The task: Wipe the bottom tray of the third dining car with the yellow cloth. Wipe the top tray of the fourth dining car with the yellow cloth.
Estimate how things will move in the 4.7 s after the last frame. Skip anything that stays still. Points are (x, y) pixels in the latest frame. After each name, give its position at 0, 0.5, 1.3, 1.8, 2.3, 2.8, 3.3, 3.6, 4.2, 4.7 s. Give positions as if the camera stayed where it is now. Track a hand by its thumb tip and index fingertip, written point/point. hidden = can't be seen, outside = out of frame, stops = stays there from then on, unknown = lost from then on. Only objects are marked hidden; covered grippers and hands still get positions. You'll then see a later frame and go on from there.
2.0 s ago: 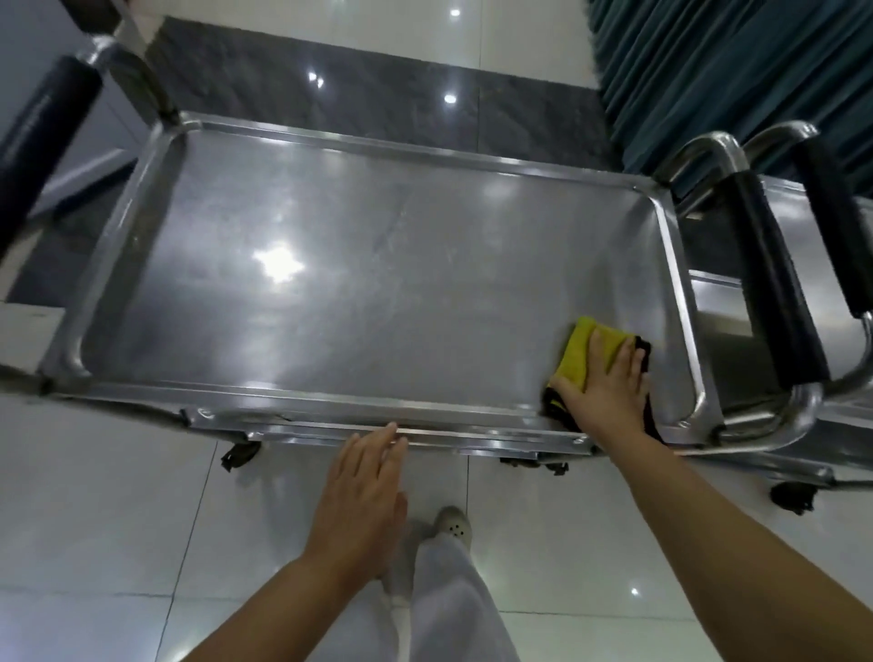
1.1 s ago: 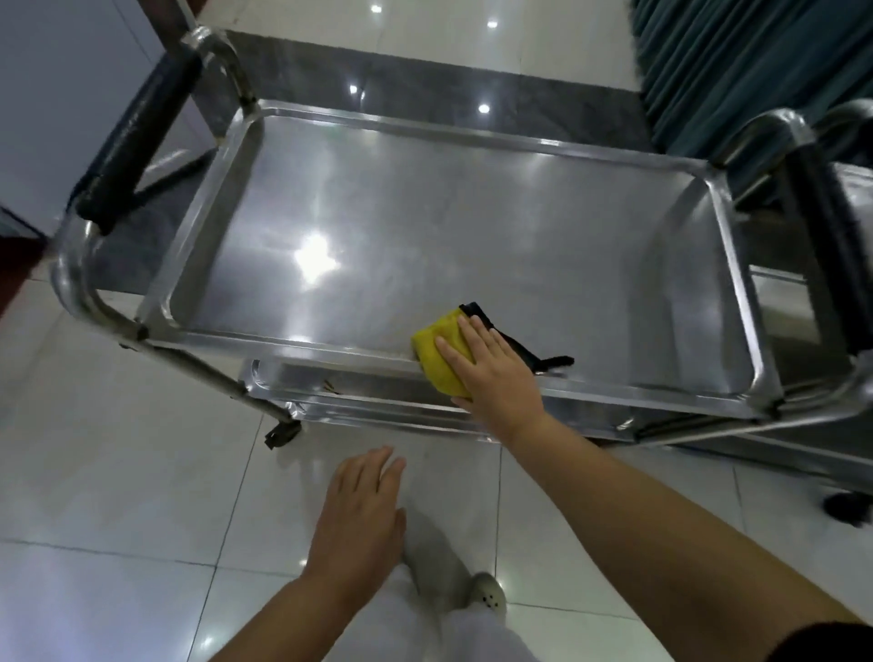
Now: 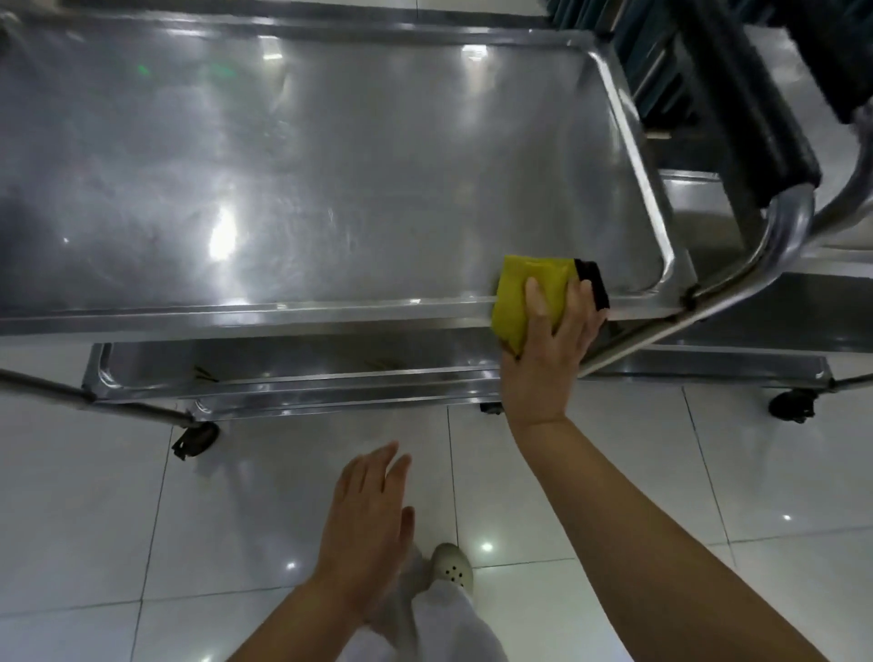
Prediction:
yellow cloth with black trim: (540, 298) (484, 373) (513, 354) (509, 282) (455, 351) (458, 275) (411, 335) (403, 257) (381, 362) (366, 264)
left hand: (405, 533)/(404, 472) (344, 438)/(335, 406) (362, 361)/(343, 337) (366, 358)/(344, 334) (366, 359)/(345, 334) (361, 356)/(342, 332) (357, 355)/(343, 330) (354, 354)/(343, 327) (343, 359)/(337, 330) (299, 395)/(281, 378)
right hand: (499, 327)/(533, 279) (473, 384)/(485, 357) (510, 367)/(508, 350) (492, 282)/(502, 255) (447, 358)/(443, 321) (441, 275)/(442, 248) (403, 337)/(386, 315) (392, 258)/(386, 233) (375, 368)/(347, 348) (354, 264)/(342, 240)

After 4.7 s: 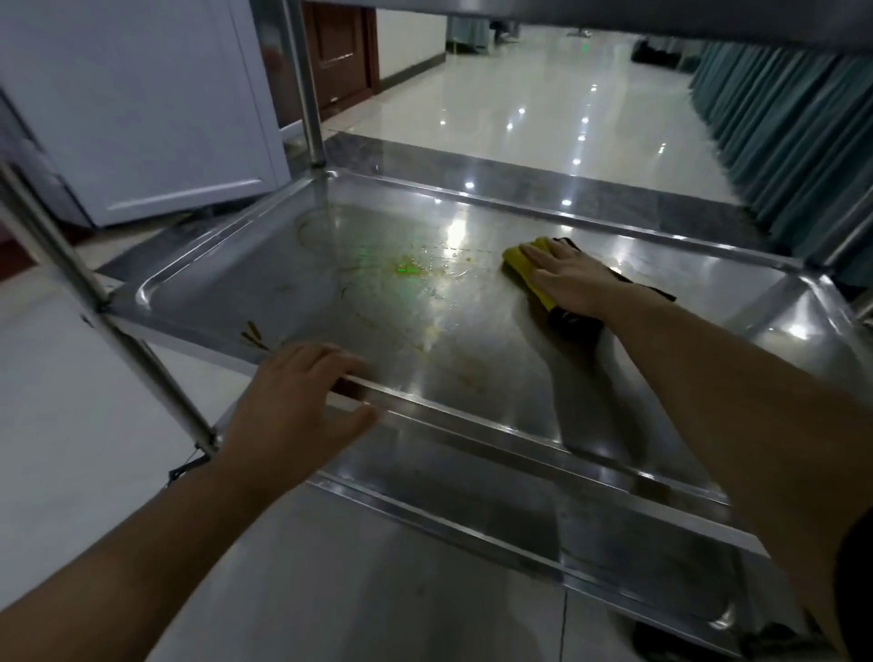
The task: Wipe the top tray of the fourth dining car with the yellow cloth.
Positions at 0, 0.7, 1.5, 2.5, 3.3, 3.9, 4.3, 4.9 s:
yellow cloth with black trim: (546, 281) (462, 294) (395, 353) (285, 326) (242, 323) (290, 223) (195, 299) (268, 215)
left hand: (382, 406)/(363, 376) (378, 401)/(354, 381) (372, 409)/(345, 384) (180, 343)/(188, 333) (177, 341)/(179, 333) (176, 340)/(181, 333) (124, 328)/(138, 315) (126, 318)/(138, 315)
right hand: (531, 271)/(522, 242) (445, 295)/(429, 261) (381, 359)/(350, 318) (279, 338)/(257, 301) (235, 329)/(215, 291) (260, 212)/(275, 191) (187, 309)/(172, 268) (236, 207)/(251, 189)

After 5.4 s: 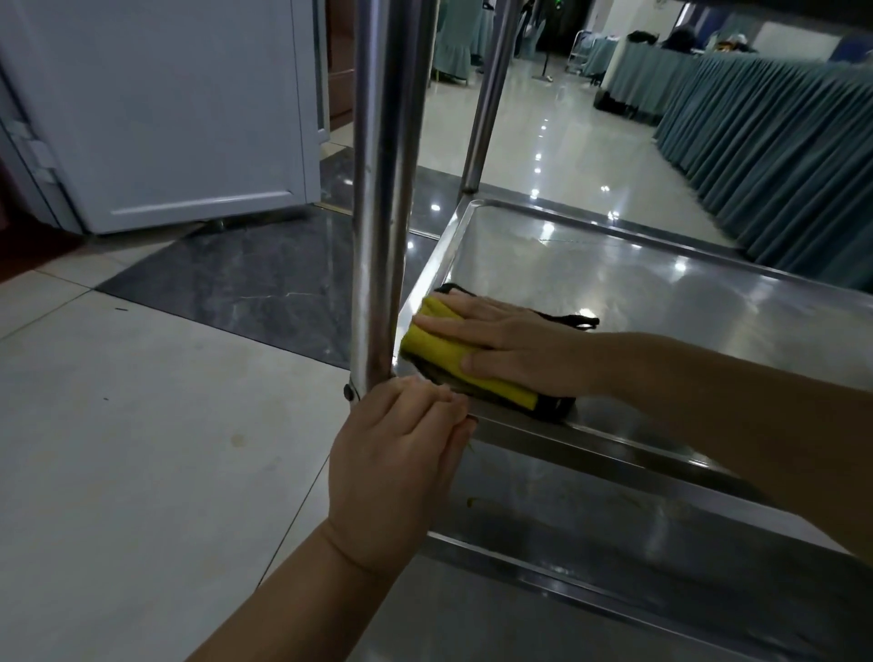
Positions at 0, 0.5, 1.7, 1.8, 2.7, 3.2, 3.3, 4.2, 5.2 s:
yellow cloth with black trim: (461, 348) (478, 255) (723, 474) (710, 471) outside outside outside outside (833, 431)
left hand: (465, 403)/(456, 396) (463, 406)/(456, 399) (483, 469)/(490, 452) (469, 475)/(477, 458) outside outside outside (825, 469)/(787, 431) (839, 431)/(823, 399)
right hand: (453, 359)/(415, 309) (453, 231)/(463, 217) (684, 538)/(721, 458) (661, 531)/(697, 454) outside outside outside outside (844, 429)/(819, 383)

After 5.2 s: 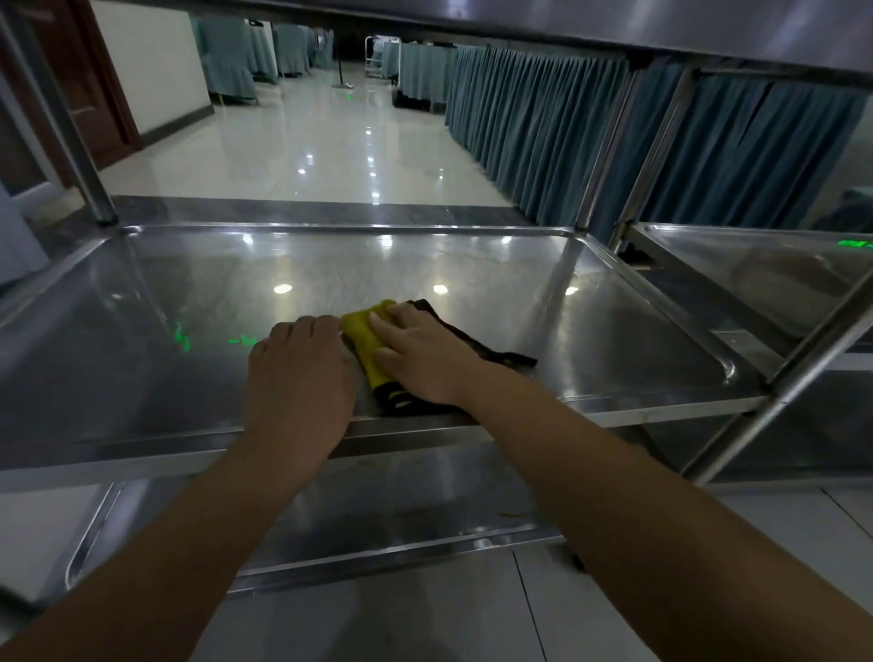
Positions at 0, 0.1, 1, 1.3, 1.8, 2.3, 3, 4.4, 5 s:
yellow cloth with black trim: (386, 351) (399, 346) (426, 305) (455, 295) (552, 282) (440, 282) (479, 275) (389, 299) (382, 327)
left hand: (333, 355)/(332, 331) (343, 347)/(339, 328) (357, 313)/(356, 311) (357, 307)/(362, 312) (361, 304)/(361, 314) (359, 306)/(357, 317) (287, 317)/(292, 307) (102, 372)/(115, 381) (79, 379)/(72, 415)
right hand: (378, 348)/(376, 315) (389, 347)/(388, 324) (406, 309)/(410, 273) (442, 301)/(446, 264) (526, 283)/(542, 254) (426, 287)/(426, 254) (461, 268)/(470, 249) (354, 288)/(387, 276) (354, 330)/(373, 294)

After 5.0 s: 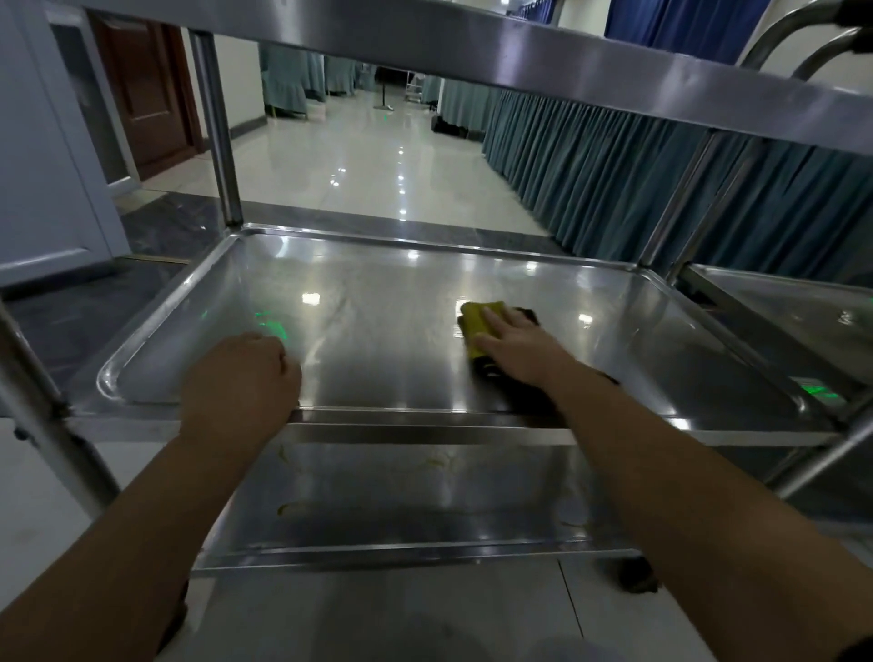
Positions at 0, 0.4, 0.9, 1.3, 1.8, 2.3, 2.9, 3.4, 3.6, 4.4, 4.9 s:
yellow cloth with black trim: (494, 337) (573, 361) (234, 379) (479, 413) (253, 402) (328, 326) (167, 324) (310, 283) (263, 288) (432, 292) (650, 324)
left hand: (278, 355)/(271, 384) (274, 374)/(273, 410) (155, 435)/(172, 427) (244, 420)/(249, 422) (100, 440)/(124, 425) (151, 415)/(158, 410) (170, 409)/(178, 399) (176, 404)/(184, 395) (177, 407)/(181, 400) (368, 357)/(363, 346) (532, 365)/(517, 360)
right hand: (474, 338)/(484, 308) (546, 366)/(559, 336) (208, 389)/(213, 346) (459, 430)/(461, 370) (207, 409)/(230, 363) (315, 328)/(319, 302) (150, 333)/(146, 295) (291, 282)/(298, 257) (239, 287)/(247, 259) (416, 292)/(418, 268) (634, 320)/(642, 304)

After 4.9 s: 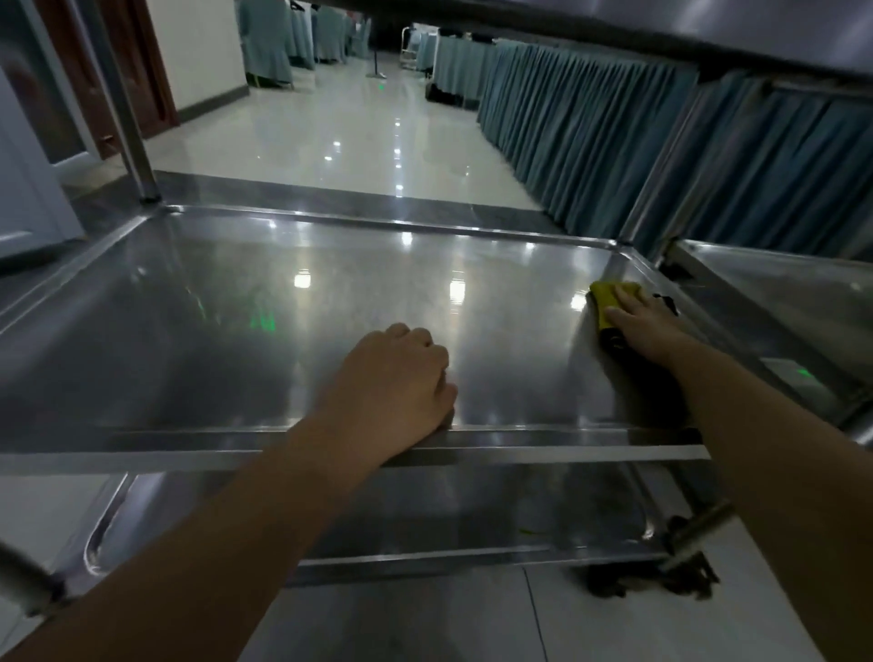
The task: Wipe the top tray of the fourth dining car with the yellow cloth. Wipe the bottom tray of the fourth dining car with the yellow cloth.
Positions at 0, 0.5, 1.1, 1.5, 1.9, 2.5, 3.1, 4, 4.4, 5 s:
yellow cloth with black trim: (622, 313) (431, 303) (272, 352) (609, 345) (702, 384) (397, 423) (718, 423) outside hidden hidden
left hand: (458, 371)/(447, 364) (269, 402)/(269, 405) (164, 450)/(171, 442) (379, 468)/(368, 459) (339, 479)/(335, 454) (331, 491)/(327, 417) (666, 483)/(669, 439) unknown
right hand: (603, 309)/(614, 289) (405, 301)/(424, 273) (245, 367)/(255, 311) (586, 347)/(598, 319) (685, 415)/(670, 384) (386, 498)/(382, 401) (720, 479)/(718, 413) unknown

